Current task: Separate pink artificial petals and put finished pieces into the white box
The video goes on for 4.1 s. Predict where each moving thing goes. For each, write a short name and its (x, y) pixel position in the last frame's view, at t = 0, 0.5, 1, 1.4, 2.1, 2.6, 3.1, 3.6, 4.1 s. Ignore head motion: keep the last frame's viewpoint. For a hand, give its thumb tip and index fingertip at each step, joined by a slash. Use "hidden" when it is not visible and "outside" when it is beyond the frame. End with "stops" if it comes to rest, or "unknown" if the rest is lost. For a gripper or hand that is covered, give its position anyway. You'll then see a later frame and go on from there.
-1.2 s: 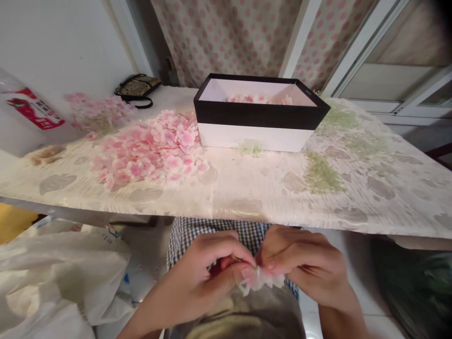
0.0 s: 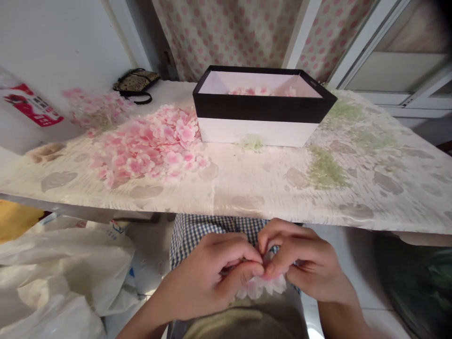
pink artificial flower: (273, 282) (275, 271) (273, 254) hidden hidden hidden hidden hidden hidden
pink artificial flower with stem: (251, 287) (257, 274) (245, 250) hidden hidden hidden hidden hidden hidden
pink artificial petal: hidden hidden hidden hidden hidden (236, 175) (273, 198) (270, 201) (269, 202)
left hand: (257, 264)/(260, 276) (258, 259)/(265, 270) (238, 228)/(245, 236) (229, 158)/(227, 166) (184, 136)/(190, 136) (235, 170)/(230, 169) (265, 198)/(266, 196) (266, 206)/(270, 208) (268, 210)/(275, 208)
right hand: (269, 258)/(269, 283) (265, 269)/(279, 274) (268, 258)/(277, 255) (313, 180)/(312, 176) (321, 177)/(319, 173) (313, 172)/(303, 167) (278, 207)/(276, 208) (268, 209)/(272, 208) (266, 214)/(273, 214)

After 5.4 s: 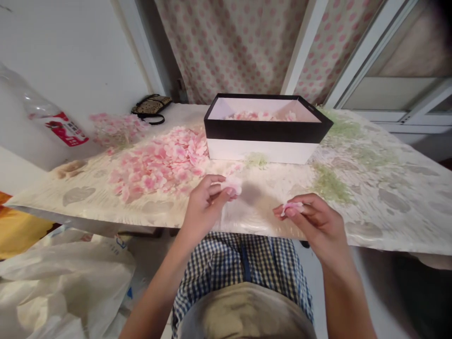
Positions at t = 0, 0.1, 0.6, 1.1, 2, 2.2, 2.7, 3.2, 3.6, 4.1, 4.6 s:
pink artificial petal: (291, 207) (282, 218) (269, 216) (280, 206) (269, 215) (267, 218) (270, 222) (269, 223) (267, 226) (265, 91) hidden
pink artificial petal: (232, 188) (245, 198) (266, 213) hidden hidden hidden hidden hidden hidden hidden hidden
left hand: (233, 187)/(226, 185) (248, 199)/(243, 198) (264, 219)/(269, 221) (233, 187)/(240, 182) (254, 212)/(268, 219) (258, 217)/(266, 223) (262, 220)/(266, 228) (260, 220)/(264, 231) (261, 224)/(260, 235) (231, 180)/(235, 175) (236, 186)/(239, 183)
right hand: (287, 210)/(289, 206) (279, 215)/(278, 216) (271, 222)/(271, 226) (279, 205)/(275, 205) (273, 215)/(266, 221) (272, 214)/(265, 219) (272, 218)/(267, 224) (271, 219)/(268, 227) (262, 224)/(267, 233) (289, 77)/(282, 47) (251, 169)/(244, 167)

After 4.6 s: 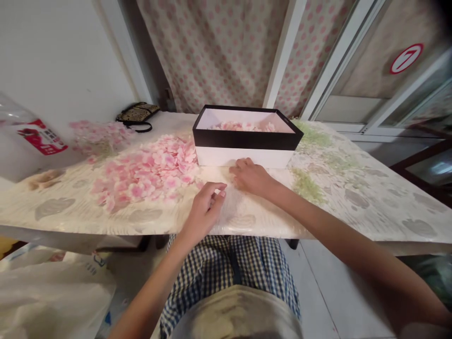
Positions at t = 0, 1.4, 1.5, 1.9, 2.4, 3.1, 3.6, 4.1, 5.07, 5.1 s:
pink artificial petal: hidden (192, 183) (191, 183) (226, 198) (230, 198) (242, 196) (244, 198) (249, 198) (246, 201) (246, 201)
left hand: (224, 192)/(227, 189) (200, 182)/(198, 187) (200, 180)/(200, 184) (227, 197)/(227, 201) (230, 198)/(229, 203) (247, 199)/(244, 199) (245, 202)/(246, 201) stops
right hand: (238, 176)/(232, 174) (307, 190)/(301, 189) (308, 190)/(304, 186) (308, 189)/(307, 191) (328, 186)/(325, 184) (254, 198)/(247, 201) (249, 199)/(246, 202) (254, 196)/(248, 189) (245, 205)/(244, 198) (245, 206)/(243, 199)

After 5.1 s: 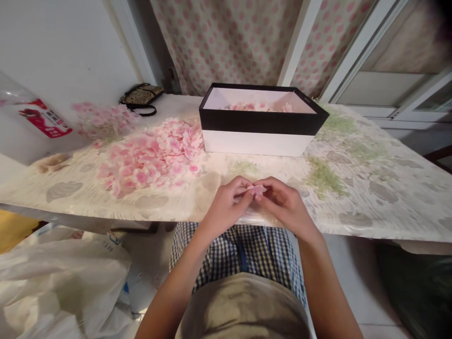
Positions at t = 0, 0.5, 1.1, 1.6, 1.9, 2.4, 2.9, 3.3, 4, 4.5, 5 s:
pink artificial petal: (257, 189) (258, 189) (263, 189) (262, 189) (263, 200) (254, 198) (257, 196) (266, 191) (269, 188) stops
pink artificial petal: hidden hidden hidden (201, 181) (247, 184) (250, 191) hidden hidden hidden hidden hidden
thin green plastic stem: hidden hidden hidden hidden hidden hidden hidden hidden (234, 165) (236, 145) (249, 174)
left hand: (258, 190)/(256, 193) (258, 194)/(259, 194) (182, 172)/(181, 160) (199, 177)/(207, 181) (249, 192)/(253, 194) (249, 198)/(254, 182) (250, 201)/(261, 184) (243, 190)/(248, 177) (233, 168)/(235, 171) (233, 150)/(238, 148) (246, 171)/(249, 175)
right hand: (256, 195)/(253, 187) (262, 191)/(256, 192) (266, 188)/(261, 189) (260, 192)/(260, 187) (263, 199)/(260, 203) (261, 198)/(254, 199) (255, 197)/(252, 191) (267, 190)/(269, 191) (267, 186)/(264, 187) (268, 185)/(266, 186) (268, 194)/(269, 191)

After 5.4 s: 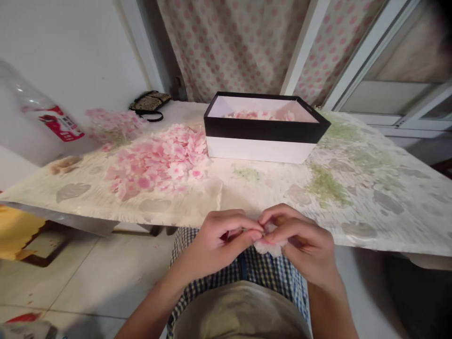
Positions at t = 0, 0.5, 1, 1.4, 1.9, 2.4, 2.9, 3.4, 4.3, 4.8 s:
pink artificial petal: (270, 244) (270, 253) (266, 251) (276, 228) hidden hidden hidden hidden hidden hidden
thin green plastic stem: (263, 233) (262, 228) (261, 225) (260, 222) hidden hidden hidden hidden hidden hidden
pink artificial petal: hidden hidden hidden hidden hidden (182, 191) (206, 183) (234, 192) (248, 204) (249, 208)
left hand: (261, 234)/(268, 238) (259, 244)/(266, 251) (259, 245)/(261, 255) (250, 226)/(256, 226) (246, 197)/(248, 187) (182, 193)/(185, 191) (207, 182)/(204, 173) (234, 194)/(233, 199) (249, 209)/(246, 207) (248, 213)/(250, 213)
right hand: (270, 235)/(267, 244) (267, 242)/(266, 252) (264, 245)/(266, 252) (282, 219)/(281, 220) (304, 192)/(300, 198) (298, 194)/(293, 199) (313, 192)/(306, 184) (308, 192)/(304, 189) (253, 212)/(251, 215) (253, 213)/(259, 220)

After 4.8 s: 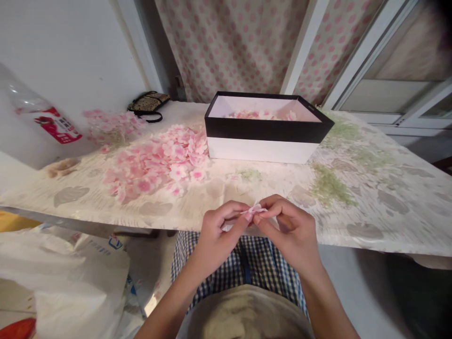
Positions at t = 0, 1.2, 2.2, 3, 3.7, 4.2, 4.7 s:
pink artificial petal: (253, 211) (254, 244) (293, 204) (295, 236) (285, 272) (283, 278) (291, 277)
pink artificial flower with stem: hidden hidden hidden (252, 246) (265, 273) (268, 289) (275, 293)
left hand: (251, 216)/(254, 216) (239, 232)/(264, 232) (228, 197)/(235, 197) (259, 229)/(258, 237) (265, 259)/(267, 263) (270, 267)/(274, 276) (276, 270)/(273, 283)
right hand: (257, 216)/(264, 223) (249, 246)/(256, 249) (286, 205)/(291, 204) (288, 235)/(293, 232) (277, 262)/(280, 275) (275, 265)/(286, 284) (283, 263)/(289, 281)

